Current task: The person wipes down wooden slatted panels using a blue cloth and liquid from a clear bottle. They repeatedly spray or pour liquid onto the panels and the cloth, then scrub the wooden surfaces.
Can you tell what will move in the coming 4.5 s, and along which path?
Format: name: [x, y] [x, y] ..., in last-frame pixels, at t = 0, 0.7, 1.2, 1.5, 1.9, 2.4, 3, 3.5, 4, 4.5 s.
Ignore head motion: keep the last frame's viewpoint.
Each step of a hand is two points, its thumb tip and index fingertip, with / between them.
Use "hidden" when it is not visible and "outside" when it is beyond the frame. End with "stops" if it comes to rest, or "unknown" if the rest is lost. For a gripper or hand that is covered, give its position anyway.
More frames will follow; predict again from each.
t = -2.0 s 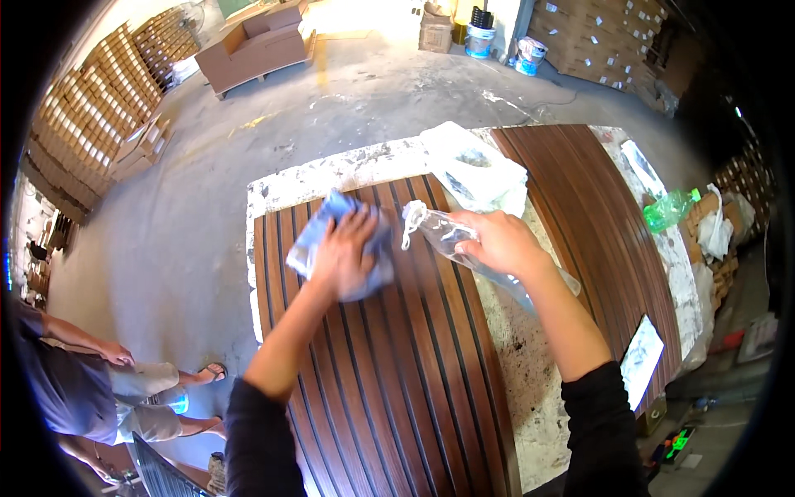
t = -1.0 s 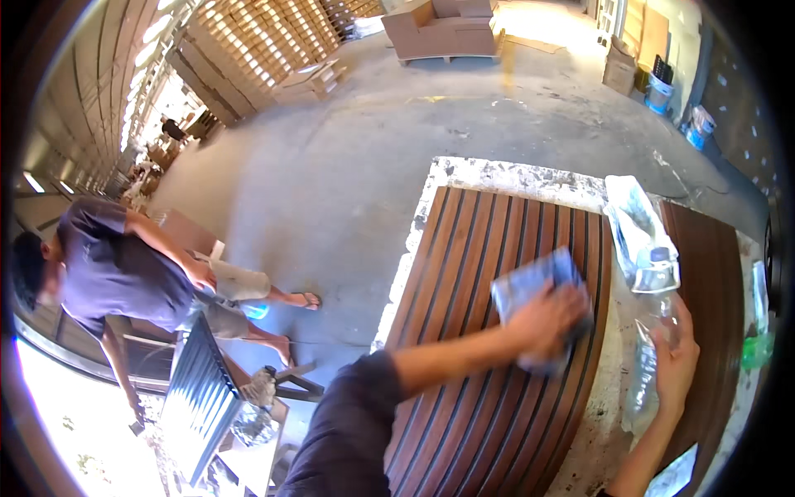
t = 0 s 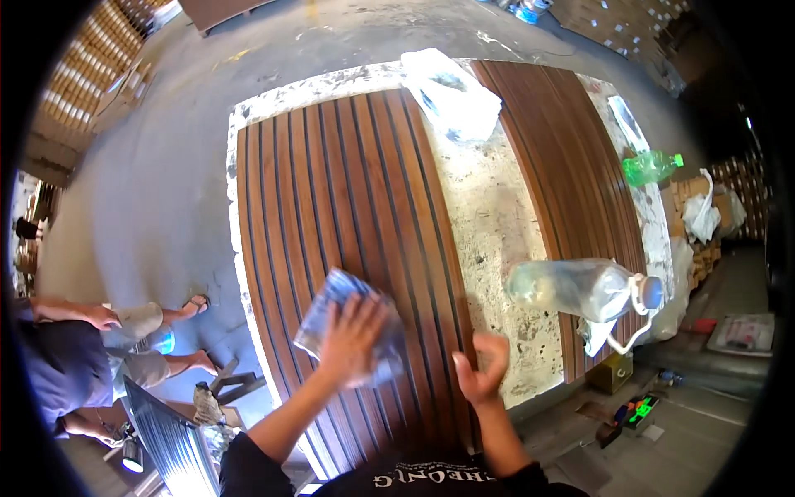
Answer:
blue cloth: [350, 329] [378, 175] [353, 114] [365, 109] [294, 200] [306, 272] [295, 208] [243, 168] [262, 147] [287, 129]
left hand: [380, 356]/[386, 308] [409, 193]/[413, 148] [268, 161]/[252, 140] [397, 123]/[368, 87] [306, 237]/[298, 203] [315, 291]/[303, 256] [320, 193]/[300, 159] [260, 148]/[246, 125] [289, 130]/[277, 104] [318, 122]/[305, 92]
right hand: [457, 357]/[479, 341] [421, 257]/[453, 225] [419, 249]/[446, 217] [422, 251]/[448, 219] [422, 242]/[447, 212] [297, 314]/[312, 265] [395, 172]/[423, 141] [384, 168]/[413, 141] [408, 155]/[416, 128] [406, 154]/[415, 131]

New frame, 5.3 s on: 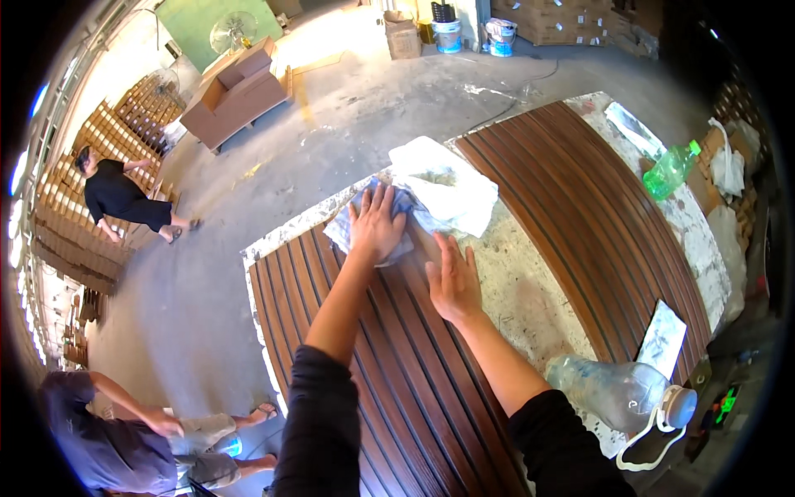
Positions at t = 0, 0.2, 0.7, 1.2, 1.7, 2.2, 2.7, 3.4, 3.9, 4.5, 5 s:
blue cloth: [371, 224] [388, 250] [394, 295] [344, 415] [435, 435] [432, 388] [418, 317] [475, 483] [451, 428] [471, 467] outside
left hand: [401, 216]/[389, 187] [416, 251]/[408, 214] [429, 297]/[416, 258] [374, 418]/[350, 383] [466, 456]/[469, 412] [463, 398]/[465, 352] [454, 314]/[437, 274] [507, 472]/[493, 451] [477, 409]/[458, 387] [489, 450]/[488, 435] outside
right hand: [429, 263]/[438, 233] [436, 261]/[447, 229] [440, 254]/[450, 226] [492, 396]/[502, 357] [506, 406]/[506, 373] [506, 411]/[509, 377] [499, 425]/[509, 373] [534, 434]/[533, 414] [534, 439]/[527, 424] [538, 433]/[534, 422] [531, 429]/[528, 409]

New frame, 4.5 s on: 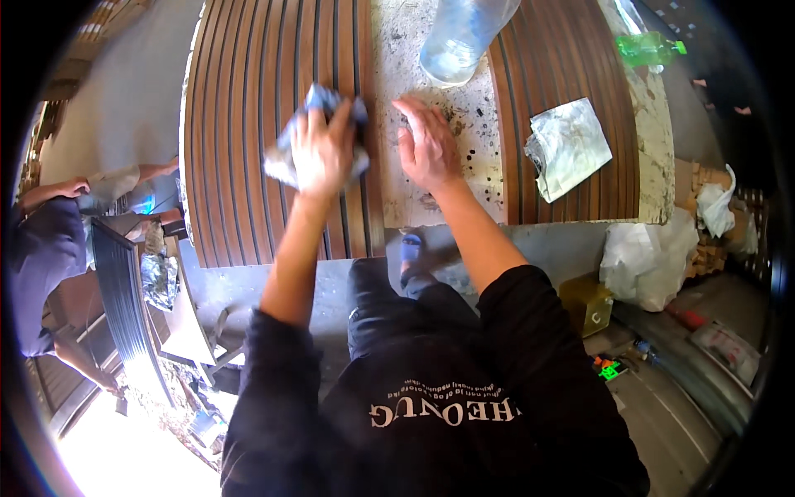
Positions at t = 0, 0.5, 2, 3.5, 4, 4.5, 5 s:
blue cloth: [318, 140] [259, 289] [330, 263] [309, 292] [319, 286] [259, 302] [252, 307]
left hand: [344, 129]/[348, 104] [264, 274]/[259, 259] [350, 232]/[346, 227] [317, 260]/[317, 253] [324, 259]/[322, 251] [250, 283]/[245, 275] [258, 277]/[255, 270]
right hand: [402, 131]/[399, 103] [396, 125]/[400, 97] [372, 130]/[388, 93] [377, 134]/[394, 97] [387, 123]/[402, 87] [288, 108]/[313, 59] [292, 123]/[310, 76]

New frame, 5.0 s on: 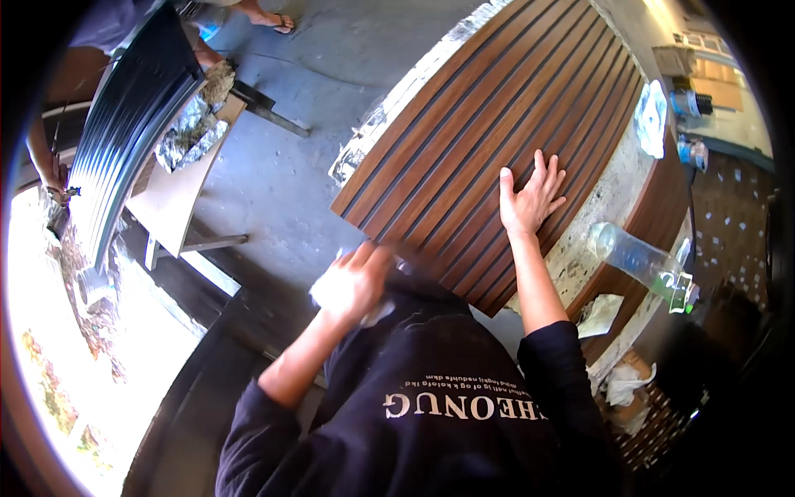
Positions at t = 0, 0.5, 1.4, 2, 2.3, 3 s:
blue cloth: [355, 286] [367, 194] [425, 103] [440, 58] [374, 170] [422, 82]
left hand: [383, 264]/[386, 257] [399, 167]/[403, 160] [455, 76]/[451, 68] [476, 38]/[469, 33] [401, 146]/[412, 136] [452, 64]/[458, 57]
right hand: [502, 168]/[540, 151] [496, 169]/[534, 151] [486, 170]/[521, 151] [486, 181]/[519, 158] unknown

